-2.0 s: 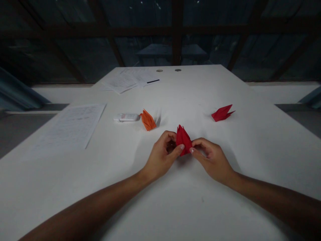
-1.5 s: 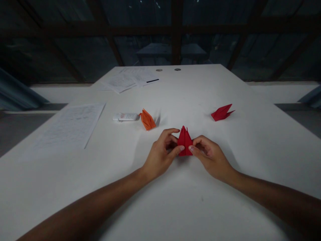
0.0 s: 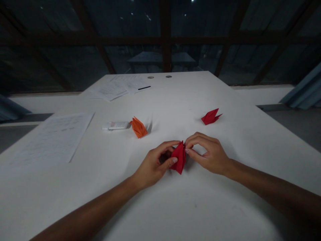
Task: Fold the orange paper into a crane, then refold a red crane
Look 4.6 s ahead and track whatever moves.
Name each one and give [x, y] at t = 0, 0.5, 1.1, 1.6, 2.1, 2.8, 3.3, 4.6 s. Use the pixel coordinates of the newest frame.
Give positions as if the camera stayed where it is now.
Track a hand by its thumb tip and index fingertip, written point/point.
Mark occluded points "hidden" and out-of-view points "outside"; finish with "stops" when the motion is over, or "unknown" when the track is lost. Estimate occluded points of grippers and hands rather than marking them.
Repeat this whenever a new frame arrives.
red paper crane: [179, 157] [178, 158] [179, 156] [179, 157] [178, 158] [177, 156] [176, 153] [173, 147]
left hand: [178, 159]/[179, 144] [177, 159]/[179, 143] [177, 159]/[180, 145] [176, 159]/[177, 144] [176, 158]/[176, 144] [176, 156]/[175, 142] [175, 153]/[173, 140] [169, 147]/[169, 141]
right hand: [188, 150]/[187, 152] [187, 150]/[185, 151] [184, 153]/[186, 152] [184, 154]/[184, 149] [183, 154]/[182, 152] [182, 152]/[182, 150] [183, 150]/[182, 150] [183, 155]/[178, 146]

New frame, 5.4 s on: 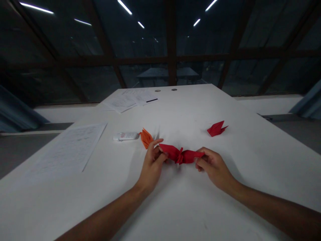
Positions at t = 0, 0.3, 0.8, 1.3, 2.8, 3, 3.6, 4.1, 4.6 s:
red paper crane: [181, 156] [180, 154] [183, 150] [183, 149] [185, 142] [183, 148] [197, 110] [186, 114] [186, 114]
left hand: [167, 154]/[162, 141] [166, 154]/[164, 141] [167, 153]/[168, 147] [167, 151]/[165, 144] [182, 165]/[182, 168] [182, 166]/[183, 168] [182, 166]/[183, 169] stops
right hand: [194, 159]/[197, 162] [198, 153]/[200, 161] [202, 147]/[204, 154] [202, 147]/[204, 155] [195, 143]/[189, 141] [193, 151]/[187, 153] [212, 138]/[204, 126] [220, 125]/[219, 116] [217, 126]/[216, 128]

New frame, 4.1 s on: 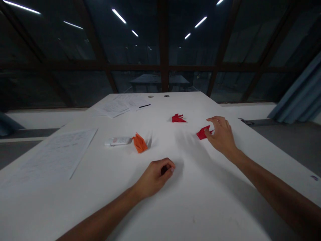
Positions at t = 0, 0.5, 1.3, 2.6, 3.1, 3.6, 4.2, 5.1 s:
red paper crane: [203, 133] [203, 132] [178, 160] [180, 179] [179, 174] [176, 174] [175, 172] [178, 164]
left hand: [174, 170]/[174, 173] [173, 169]/[173, 172] [175, 162]/[176, 157] [173, 165]/[172, 167] [175, 165]/[170, 168] [174, 165]/[172, 169] [173, 162]/[171, 161] [176, 173]/[177, 163]
right hand: [207, 130]/[206, 122] [205, 131]/[204, 133] [186, 164]/[186, 151] [179, 174]/[180, 178] [180, 171]/[180, 174] [181, 167]/[179, 173] [182, 167]/[180, 161] [182, 163]/[184, 165]

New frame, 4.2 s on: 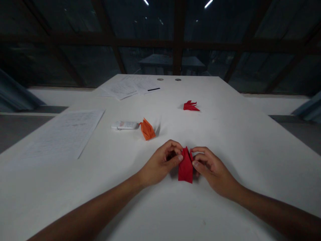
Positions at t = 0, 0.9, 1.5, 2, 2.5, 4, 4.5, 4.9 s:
red paper crane: [186, 166] [189, 158] [190, 160] [188, 159] [188, 160] [184, 159] [187, 166] [178, 163]
left hand: [184, 156]/[182, 153] [187, 169]/[188, 156] [190, 168]/[188, 157] [186, 162]/[183, 151] [186, 162]/[180, 162] [178, 151]/[176, 143] [182, 155]/[180, 155] [181, 156]/[179, 155]
right hand: [193, 161]/[191, 154] [194, 158]/[197, 160] [193, 159]/[197, 160] [193, 163]/[195, 167] [191, 167]/[191, 169] [193, 170]/[192, 171] [191, 165]/[192, 155] [194, 173]/[189, 167]

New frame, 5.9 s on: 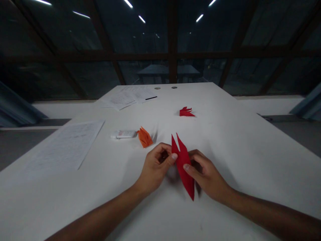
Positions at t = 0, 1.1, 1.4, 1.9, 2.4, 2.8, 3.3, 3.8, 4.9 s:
red paper crane: [184, 164] [181, 168] [181, 168] [182, 171] [186, 177] [186, 174] [185, 179] [185, 173] [185, 170]
left hand: [177, 155]/[173, 155] [181, 165]/[176, 165] [183, 165]/[175, 164] [180, 162]/[179, 145] [185, 169]/[180, 169] [182, 169]/[179, 150] [184, 171]/[182, 166] [182, 163]/[177, 156] [182, 164]/[180, 154]
right hand: [184, 167]/[183, 166] [184, 164]/[182, 168] [183, 168]/[184, 166] [188, 168]/[181, 158] [190, 169]/[192, 167] [191, 169]/[188, 151] [190, 176]/[191, 170] [188, 163]/[189, 160] [190, 162]/[191, 157]

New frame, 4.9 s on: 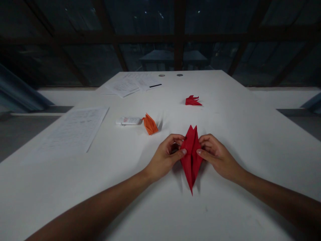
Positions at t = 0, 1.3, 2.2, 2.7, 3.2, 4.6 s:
red paper crane: [192, 157] [191, 147] [190, 148] [189, 154] [189, 152] [189, 144]
left hand: [189, 151]/[186, 141] [182, 150]/[182, 147] [178, 145]/[175, 148] [179, 148]/[184, 139] [179, 149]/[183, 139] [175, 147]/[181, 141]
right hand: [197, 150]/[197, 145] [199, 147]/[201, 149] [201, 143]/[203, 147] [190, 165]/[188, 157] [195, 153]/[202, 157] [208, 143]/[207, 139]

